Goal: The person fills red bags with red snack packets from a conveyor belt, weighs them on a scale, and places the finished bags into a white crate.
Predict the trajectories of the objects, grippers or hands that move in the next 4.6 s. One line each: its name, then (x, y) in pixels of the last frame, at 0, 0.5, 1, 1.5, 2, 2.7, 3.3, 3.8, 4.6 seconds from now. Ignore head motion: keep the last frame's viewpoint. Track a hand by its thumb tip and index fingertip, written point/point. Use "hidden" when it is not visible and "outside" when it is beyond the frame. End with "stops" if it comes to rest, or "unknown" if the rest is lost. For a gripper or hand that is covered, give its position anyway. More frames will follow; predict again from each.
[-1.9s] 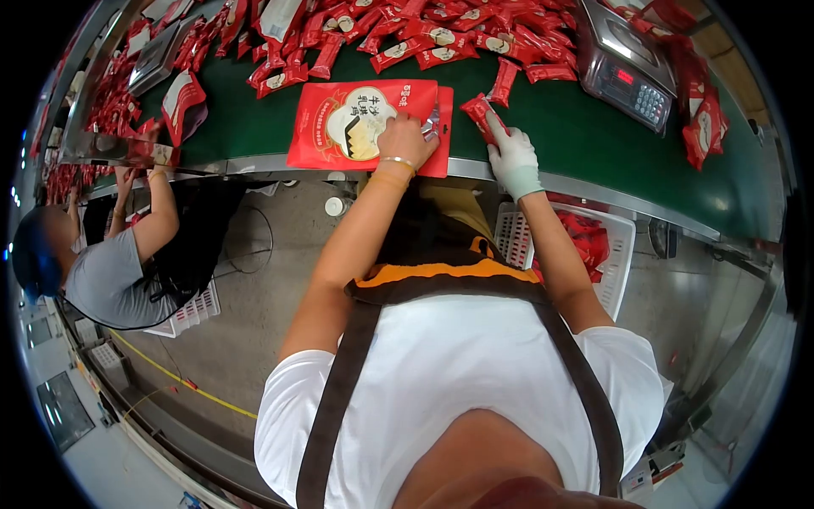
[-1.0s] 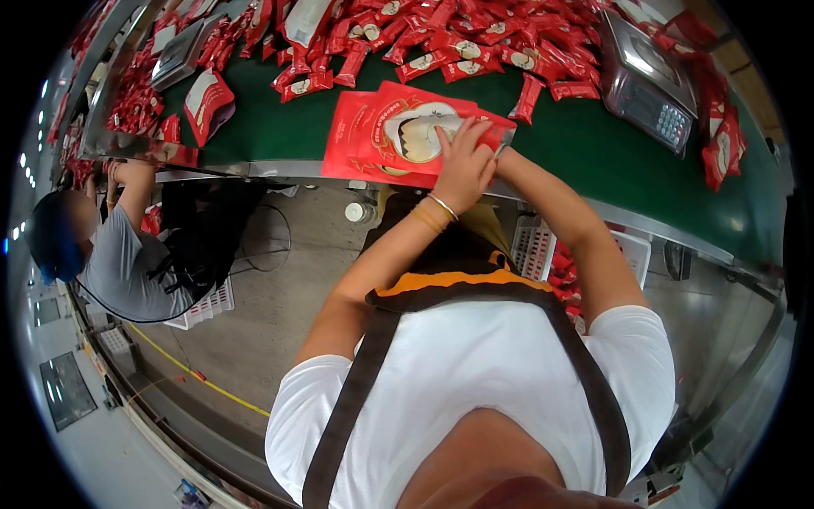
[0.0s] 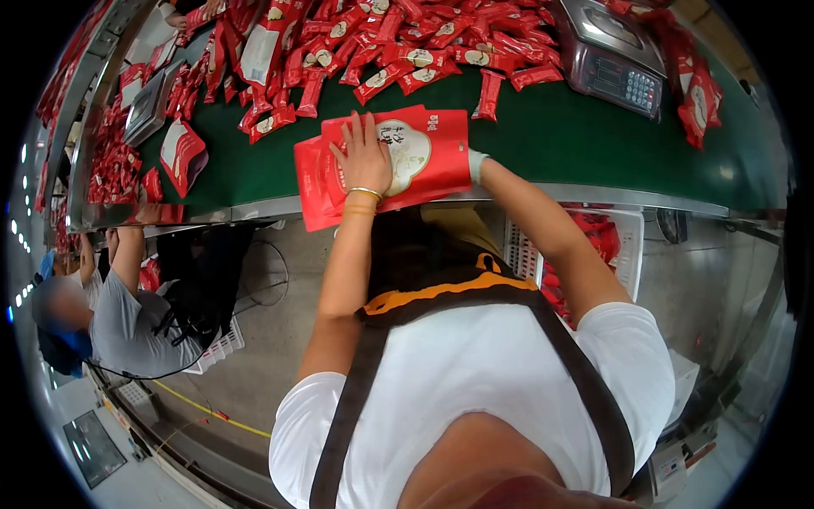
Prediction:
small red snack packets: (488, 95) (415, 55) (452, 70) (481, 176) hidden hidden hidden hidden hidden
small red snack packets: (429, 75) (429, 75) (429, 75) (429, 75) (429, 75) (416, 77) (491, 147) hidden hidden
small red snack packets: hidden hidden hidden hidden hidden hidden (415, 60) (415, 60) (476, 153)
right hand: (426, 167)/(418, 150) (442, 64)/(433, 37) (479, 90)/(468, 62) (491, 181)/(479, 160) (456, 138)/(455, 137) (432, 81)/(405, 66) (507, 165)/(492, 137) (426, 152)/(412, 135) (480, 160)/(473, 140)

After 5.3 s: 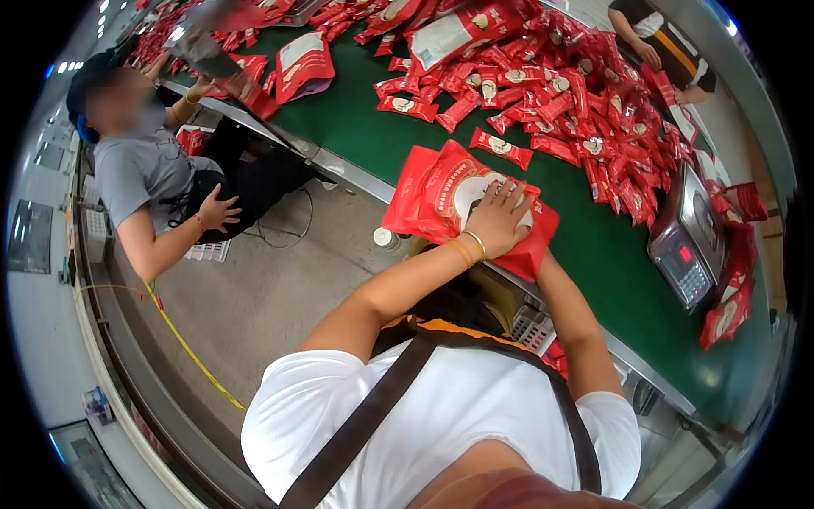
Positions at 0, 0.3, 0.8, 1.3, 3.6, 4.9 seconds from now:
large red snack bag: (486, 211) (494, 209) (510, 223) (515, 224) (688, 391) (540, 432)
left hand: (526, 225)/(530, 192) (538, 204)/(536, 186) (556, 197)/(555, 194) (534, 190)/(539, 165) (482, 207)/(479, 186) (470, 192)/(462, 170)
right hand: (493, 213)/(496, 189) (497, 216)/(496, 193) (568, 230)/(568, 210) (557, 229)/(557, 228) (711, 390)/(713, 383) (530, 447)/(526, 446)

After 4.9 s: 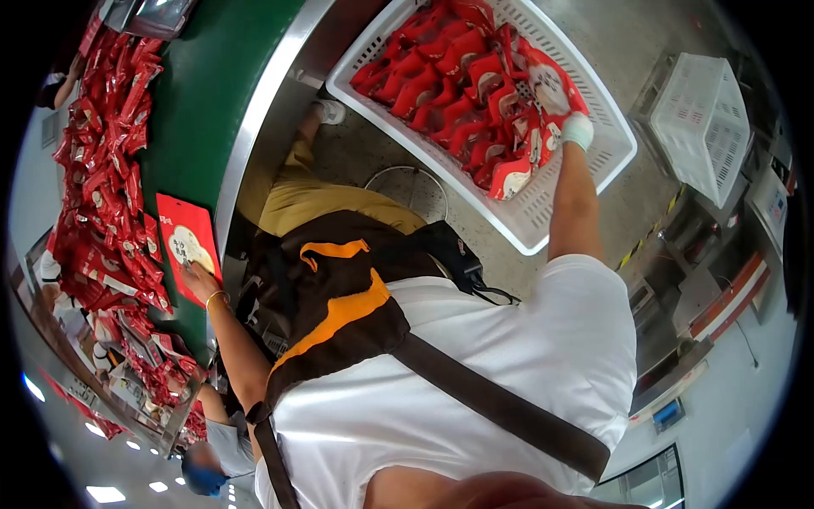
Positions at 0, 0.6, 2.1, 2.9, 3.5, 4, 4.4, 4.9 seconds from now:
large red snack bag: (549, 89) (538, 116) hidden hidden hidden hidden hidden hidden
large red snack bag: (188, 247) (188, 247) (192, 265) (194, 264) (181, 262) (203, 232) (184, 251) (185, 251)
small red snack packets: hidden hidden (131, 209) (144, 221) hidden hidden hidden hidden
left hand: (191, 258)/(182, 259) (192, 254)/(182, 254) (212, 250)/(193, 239) (194, 231)/(194, 234) (184, 254)/(182, 259) (174, 236)/(174, 230) (165, 271)/(142, 274) (168, 260)/(149, 260)
right hand: (570, 112)/(568, 114) (547, 89)/(557, 85) (137, 186)/(122, 192) (163, 195)/(141, 203) (197, 231)/(182, 243) (202, 241)/(190, 247) (199, 241)/(189, 244) (93, 154)/(90, 130)

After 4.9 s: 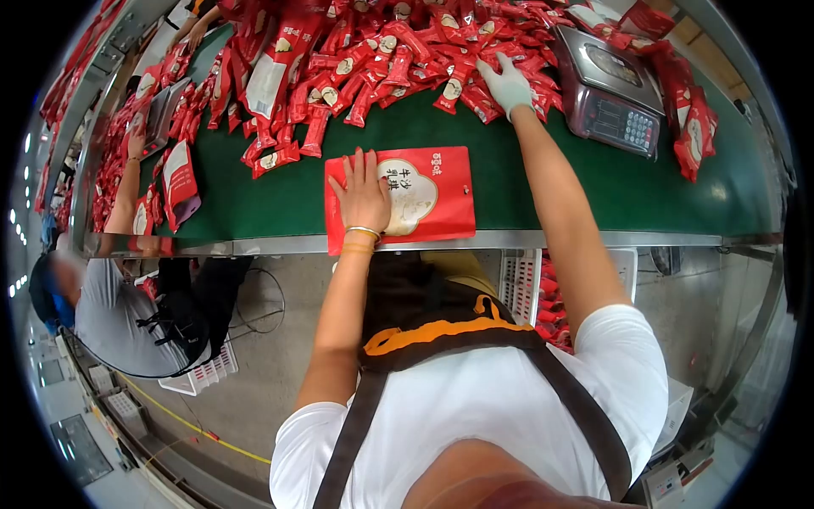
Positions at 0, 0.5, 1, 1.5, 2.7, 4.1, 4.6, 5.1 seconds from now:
small red snack packets: (482, 103) (490, 100) (495, 196) hidden hidden hidden hidden hidden
left hand: (382, 178)/(369, 148) (384, 176)/(366, 152) (382, 173)/(365, 152) (389, 172)/(377, 147) (389, 173)/(377, 152) (387, 175)/(378, 148) (392, 180)/(387, 150) (402, 175)/(396, 145)
right hand: (483, 62)/(497, 51) (498, 110)/(493, 82) (507, 211)/(497, 180) (454, 180)/(448, 174) (484, 114)/(476, 90) (536, 128)/(541, 107) (422, 207)/(411, 188) (411, 193)/(402, 179)

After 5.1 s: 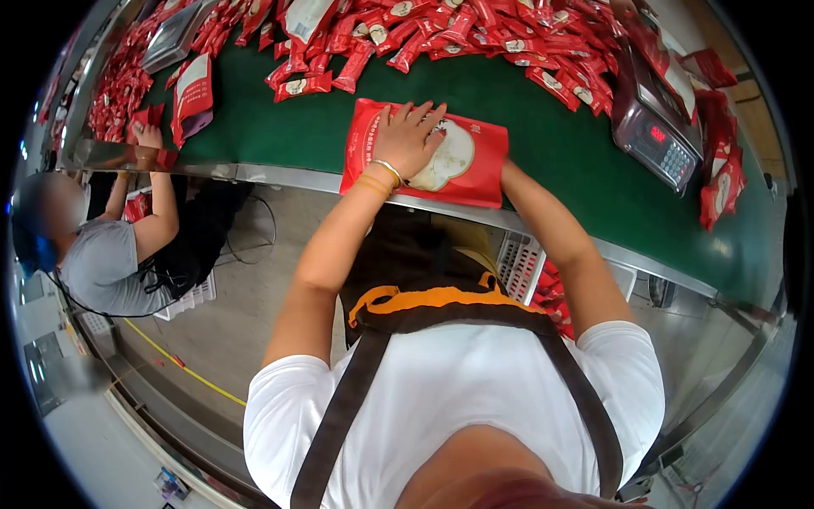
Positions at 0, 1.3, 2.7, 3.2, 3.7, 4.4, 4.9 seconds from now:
large red snack bag: (427, 155) (689, 129) (647, 335) (568, 362) (568, 362) hidden hidden
left hand: (441, 132)/(442, 100) (474, 181)/(470, 157) (478, 184)/(479, 168) (473, 178)/(473, 163) (466, 178)/(468, 158) (409, 180)/(405, 155) (366, 127)/(353, 106)
right hand: (442, 153)/(435, 136) (711, 181)/(690, 161) (672, 355)/(679, 347) (594, 374)/(605, 373) (590, 255)/(600, 246) (577, 192)/(580, 184) (575, 188)/(576, 183)

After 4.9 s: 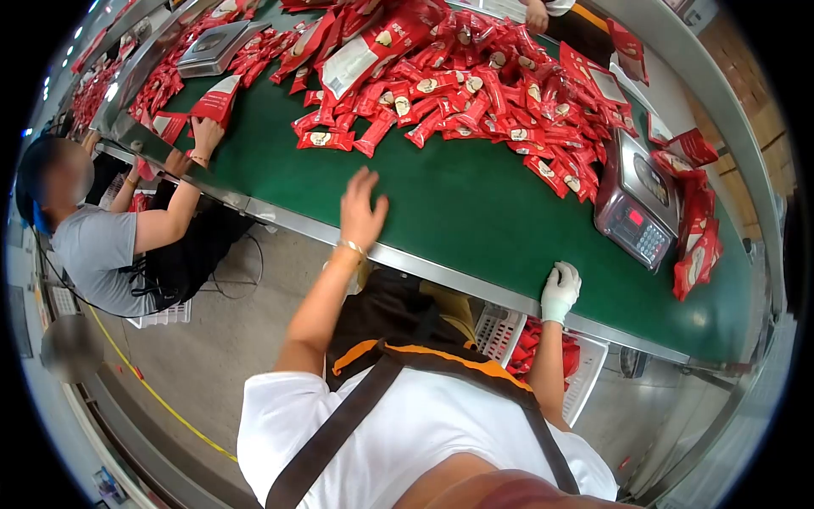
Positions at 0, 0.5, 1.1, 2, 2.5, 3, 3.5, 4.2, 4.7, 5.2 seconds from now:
filled red snack bag: hidden hidden hidden hidden (700, 240) (694, 294) (605, 277) (494, 188) (508, 188) outside
filled red snack bag: hidden hidden hidden hidden hidden hidden (566, 322) (542, 210) (569, 187) (572, 58)
left hand: (381, 193)/(374, 171) (331, 58)/(332, 73) (512, 210)/(524, 184) (566, 304)/(571, 277) (564, 304)/(572, 276) (565, 305)/(578, 275) (564, 267)/(560, 237) (481, 206)/(469, 200) (474, 228)/(473, 196) outside
right hand: (556, 268)/(557, 263) (565, 260)/(564, 258) (640, 271)/(644, 278) (682, 207)/(693, 205) (707, 245)/(706, 252) (687, 307)/(689, 316) (627, 304)/(633, 298) (511, 232)/(536, 222) (522, 238)/(551, 216) (600, 34)/(610, 34)

